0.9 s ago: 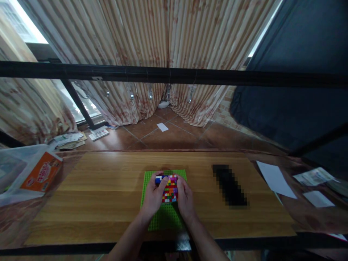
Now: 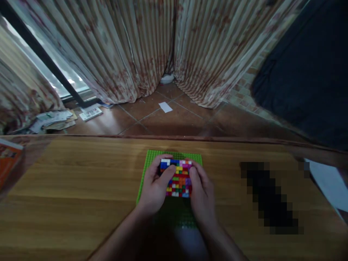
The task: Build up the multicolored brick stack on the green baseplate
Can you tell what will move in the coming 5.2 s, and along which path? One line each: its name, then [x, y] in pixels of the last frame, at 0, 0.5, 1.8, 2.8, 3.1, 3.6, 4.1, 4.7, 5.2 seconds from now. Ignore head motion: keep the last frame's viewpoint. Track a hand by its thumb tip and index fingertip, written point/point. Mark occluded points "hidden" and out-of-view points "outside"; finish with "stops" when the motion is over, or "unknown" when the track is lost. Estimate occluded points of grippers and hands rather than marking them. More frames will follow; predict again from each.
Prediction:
multicolored brick stack: [177, 178] [179, 177] [169, 201] [169, 205] [170, 205] [170, 205] [165, 206] [173, 203] [179, 200]
green baseplate: [171, 194] [171, 194] [171, 194] [171, 194] [171, 194] [171, 194] [171, 194] [177, 195] [180, 190]
left hand: [175, 167]/[172, 160] [175, 167]/[174, 161] [161, 184]/[164, 175] [160, 193]/[164, 180] [162, 195]/[165, 183] [161, 194]/[167, 187] [151, 189]/[158, 176] [131, 177]/[135, 173] [154, 226]/[166, 204]
right hand: [192, 169]/[186, 162] [193, 167]/[187, 161] [188, 185]/[180, 178] [176, 193]/[174, 176] [176, 196]/[174, 179] [174, 192]/[173, 178] [170, 198]/[171, 177] [176, 196]/[178, 179] [194, 187]/[196, 167]

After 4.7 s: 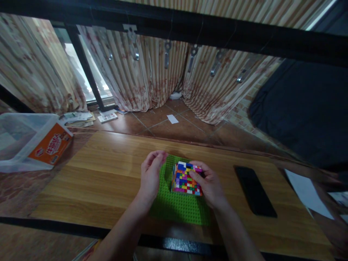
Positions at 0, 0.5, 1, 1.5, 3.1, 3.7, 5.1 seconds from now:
multicolored brick stack: [186, 178] [192, 172] [192, 168] [187, 170] stops
green baseplate: [180, 194] [181, 186] [183, 183] [182, 185] [190, 190] stops
left hand: [163, 156]/[165, 155] [179, 181]/[185, 173] [179, 179]/[182, 174] [164, 172]/[164, 158] [181, 167]/[177, 153] [188, 180]/[181, 154] [192, 185]/[184, 154]
right hand: [190, 172]/[190, 164] [202, 166]/[203, 157] [193, 170]/[203, 156] [188, 171]/[195, 158] [204, 162]/[197, 154] [194, 183]/[196, 155] [193, 175]/[196, 156]

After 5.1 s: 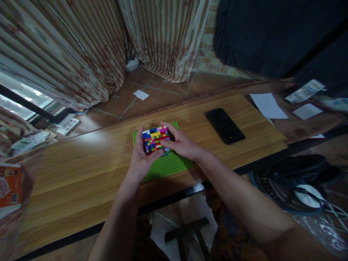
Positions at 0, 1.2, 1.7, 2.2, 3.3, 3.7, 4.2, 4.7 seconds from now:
left hand: [163, 152]/[146, 127] [155, 141]/[148, 131] [146, 137]/[149, 136] [142, 138]/[147, 136] [144, 138]/[149, 139] [156, 143]/[151, 138] stops
right hand: [160, 143]/[158, 123] [162, 136]/[159, 126] [164, 131]/[160, 131] [169, 127]/[163, 131] [166, 133]/[163, 132] [166, 134]/[163, 133] [185, 122]/[183, 117] [214, 131]/[233, 120]

